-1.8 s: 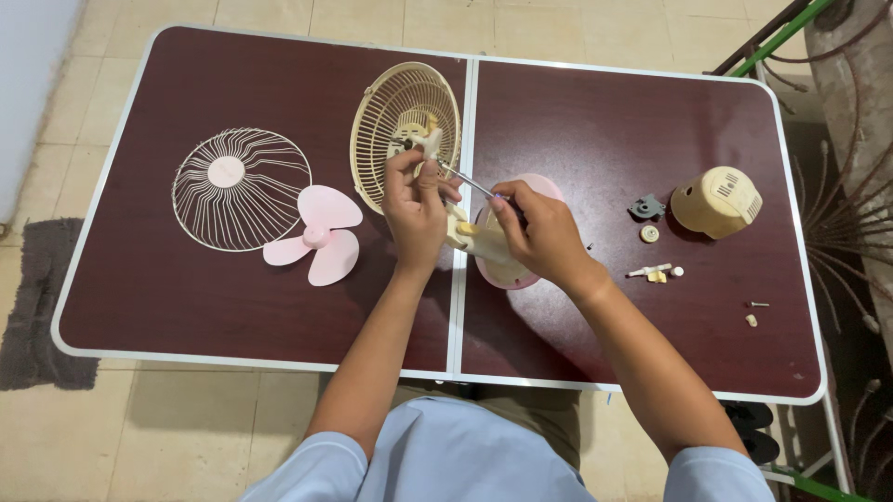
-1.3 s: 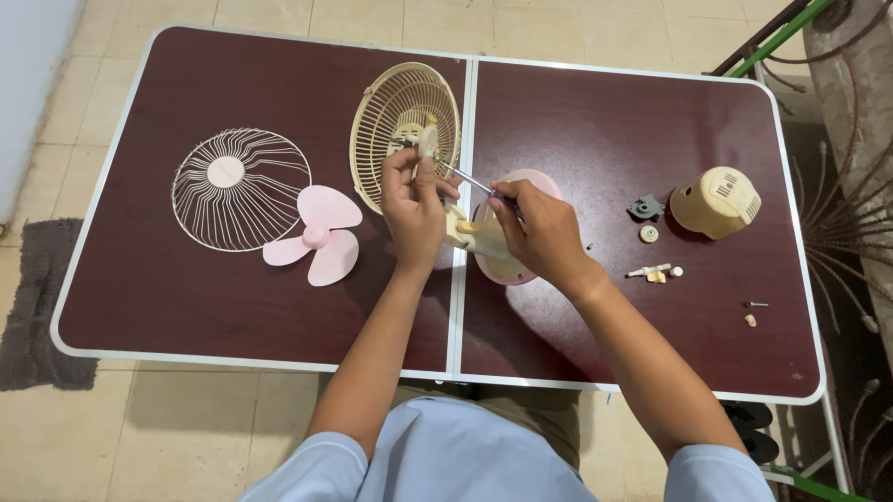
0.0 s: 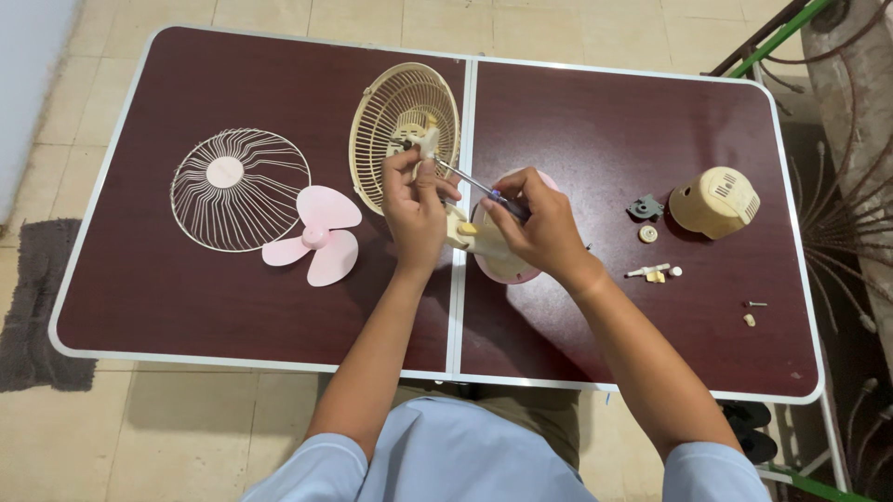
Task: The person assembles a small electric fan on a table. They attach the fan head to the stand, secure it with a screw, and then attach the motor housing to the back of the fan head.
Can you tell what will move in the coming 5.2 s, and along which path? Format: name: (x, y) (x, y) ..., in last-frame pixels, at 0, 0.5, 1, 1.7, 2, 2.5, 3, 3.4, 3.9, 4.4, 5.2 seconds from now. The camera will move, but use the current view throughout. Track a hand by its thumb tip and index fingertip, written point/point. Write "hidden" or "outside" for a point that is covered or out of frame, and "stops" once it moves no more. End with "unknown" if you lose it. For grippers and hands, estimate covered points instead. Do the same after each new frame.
white oscillation gear with metal link arm: (428, 141) (431, 144) (427, 143) (434, 141) (442, 142) (446, 137) (453, 138) (448, 138) (446, 140) (447, 140) (459, 143)
left hand: (430, 163)/(427, 156) (435, 163)/(432, 161) (433, 164)/(429, 163) (443, 167)/(435, 160) (444, 169)/(437, 157) (442, 165)/(436, 152) (443, 163)/(437, 151) (443, 163)/(437, 151) (443, 163)/(437, 153) (445, 167)/(439, 153) (454, 169)/(448, 155)
right hand: (485, 202)/(501, 190) (498, 188)/(502, 195) (492, 190)/(505, 185) (498, 191)/(514, 184) (503, 194)/(518, 189) (498, 189)/(516, 183) (500, 188)/(510, 181) (501, 192)/(509, 187) (506, 192)/(517, 184) (504, 194)/(519, 184) (516, 188)/(512, 193)

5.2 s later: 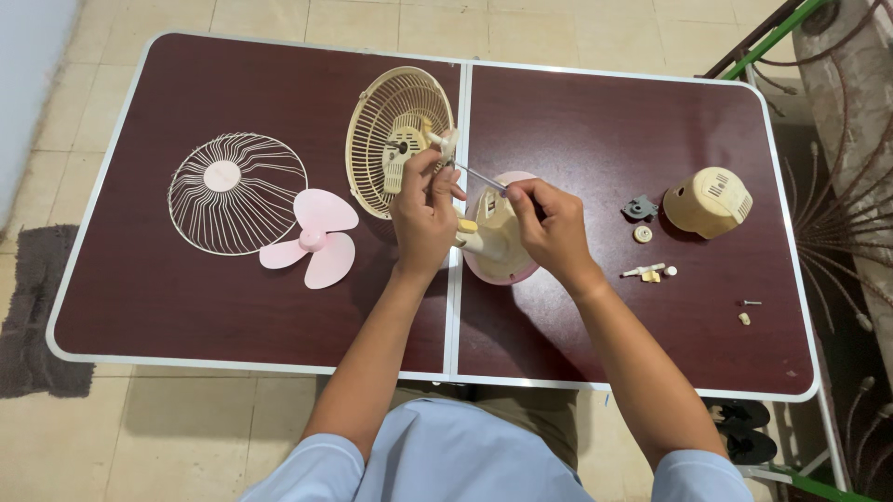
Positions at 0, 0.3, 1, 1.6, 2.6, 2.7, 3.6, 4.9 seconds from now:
blue-handled screwdriver: (495, 185) (505, 187) (593, 212) (599, 220) (610, 229) stops
cream fan head with rear grille and motor: (399, 142) (399, 142) (399, 142) (399, 142) (405, 145) (406, 142) (438, 118) (455, 129)
cream fan stand with pink base: (495, 241) (488, 240) (467, 246) (474, 242) (486, 230) (488, 226) stops
white oscillation gear with metal link arm: (445, 142) (465, 146) (528, 158) (537, 132) stops
left hand: (448, 170)/(441, 156) (459, 173)/(453, 156) (511, 185)/(508, 163) (455, 166)/(447, 138) (453, 178)/(446, 168) (449, 176)/(444, 162) (457, 188)/(461, 174) (475, 204)/(477, 189)
right hand: (509, 188)/(506, 193) (521, 188)/(512, 199) (593, 224)/(599, 212) (595, 227)/(608, 215) (495, 228)/(513, 190) (501, 223)/(515, 186) (489, 226)/(488, 201) (493, 213)/(496, 205)

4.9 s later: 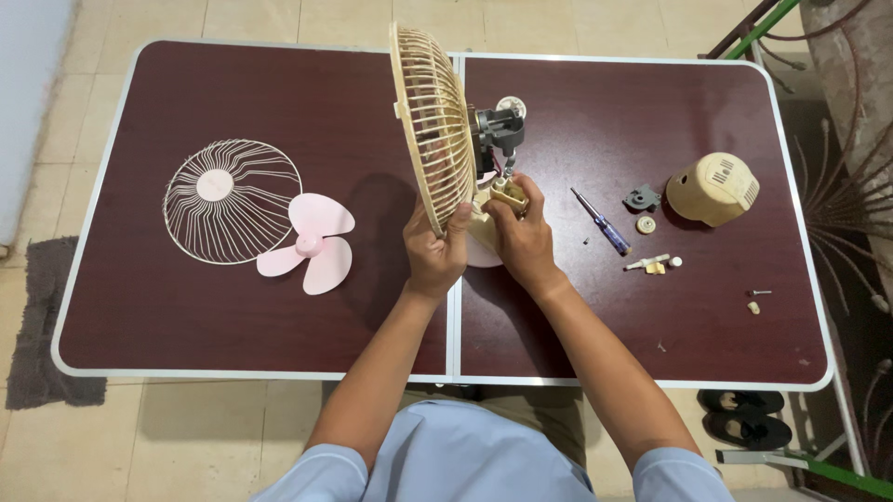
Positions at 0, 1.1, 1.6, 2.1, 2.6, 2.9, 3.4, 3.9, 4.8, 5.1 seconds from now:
cream fan head with rear grille and motor: (442, 131) (456, 110) (463, 113) (463, 112) (456, 111) (457, 108) (460, 107) (464, 108) (496, 110) (500, 108)
white oscillation gear with metal link arm: (511, 109) hidden hidden hidden (558, 137) (566, 160) (535, 212) (517, 214) (561, 185) (548, 194)
left hand: (468, 206)/(470, 190) (468, 187)/(474, 178) (469, 193)/(474, 180) (469, 200)/(475, 190) (456, 194)/(463, 177) (453, 192)/(464, 195) (455, 190)/(464, 193) (452, 186)/(464, 181) (454, 198)/(466, 182) (461, 199)/(471, 188)
right hand: (489, 212)/(491, 204) (495, 212)/(516, 194) (497, 214)/(523, 193) (538, 154)/(545, 119) (544, 156)/(564, 120) (549, 175)/(573, 153) (524, 230)/(538, 192) (504, 228)/(520, 206) (539, 198)/(547, 187) (528, 205)/(554, 188)

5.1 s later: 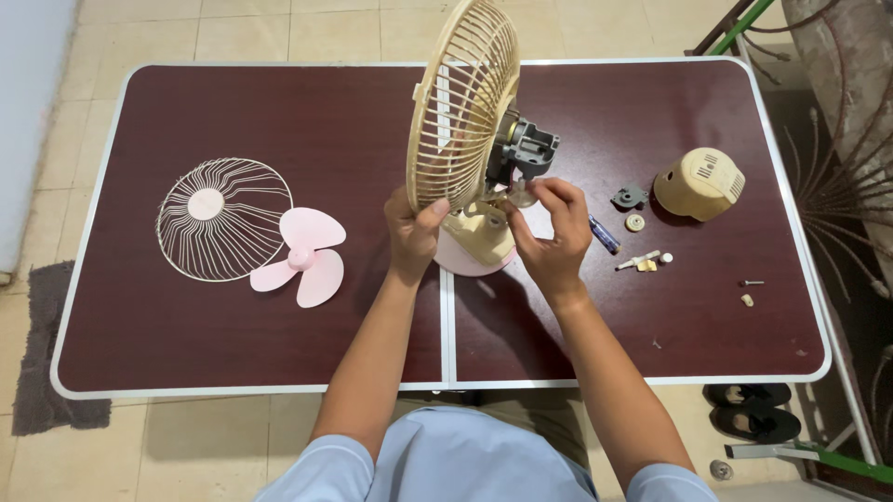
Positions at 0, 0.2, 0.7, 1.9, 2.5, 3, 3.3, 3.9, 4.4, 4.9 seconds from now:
left hand: (442, 202)/(452, 192) (440, 203)/(452, 186) (422, 181)/(439, 159) (410, 179)/(432, 156) (414, 165)/(433, 159) (412, 166)/(432, 160) (410, 173)/(432, 163) (412, 177)/(428, 174) (411, 180)/(430, 163) (404, 180)/(421, 172)
right hand: (509, 205)/(532, 186) (505, 204)/(534, 192) (506, 194)/(529, 193) (516, 207)/(573, 163) (523, 203)/(561, 157) (524, 206)/(560, 165) (527, 207)/(563, 166) (528, 205)/(563, 173) (526, 206)/(563, 156) (529, 203)/(548, 159)

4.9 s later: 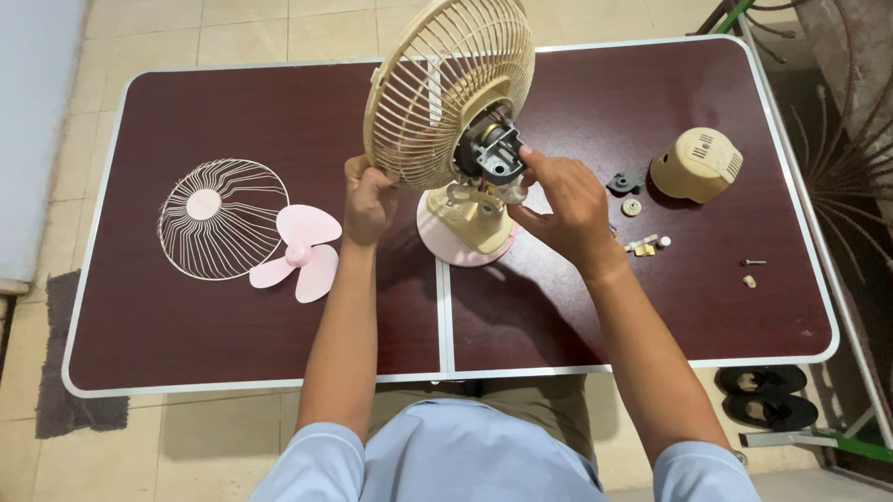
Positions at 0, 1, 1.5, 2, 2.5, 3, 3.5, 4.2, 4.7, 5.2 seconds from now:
left hand: (388, 175)/(404, 166) (386, 167)/(398, 163) (384, 173)/(397, 170) (437, 180)/(424, 135) (431, 166)/(425, 135) (433, 159)/(428, 134) (430, 162)/(425, 137) (435, 182)/(431, 151) (436, 174)/(432, 147) (438, 174)/(432, 149)
right hand: (511, 192)/(524, 146) (511, 195)/(516, 156) (508, 193)/(514, 157) (499, 191)/(508, 163) (509, 189)/(513, 158) (513, 187)/(518, 153) (524, 198)/(520, 197) (518, 204)/(520, 205) (517, 203)/(519, 198) (514, 199)/(520, 196)

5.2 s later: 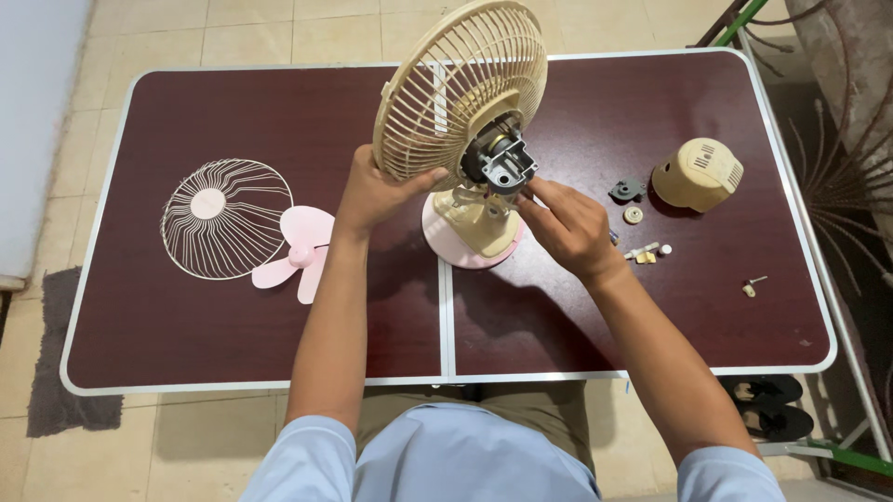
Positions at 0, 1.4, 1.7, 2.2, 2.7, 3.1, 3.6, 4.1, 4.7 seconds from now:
left hand: (442, 175)/(437, 150) (437, 175)/(437, 147) (436, 176)/(436, 148) (438, 183)/(436, 152) (503, 222)/(496, 158) (503, 189)/(516, 169) (508, 198)/(518, 177) (503, 204)/(511, 169) (505, 201)/(512, 177)
right hand: (518, 201)/(525, 198) (517, 198)/(527, 173) (512, 200)/(516, 171) (524, 200)/(517, 175) (516, 200)/(511, 171) (518, 203)/(522, 177) (518, 208)/(525, 187) (516, 204)/(513, 175) (518, 211)/(517, 180)

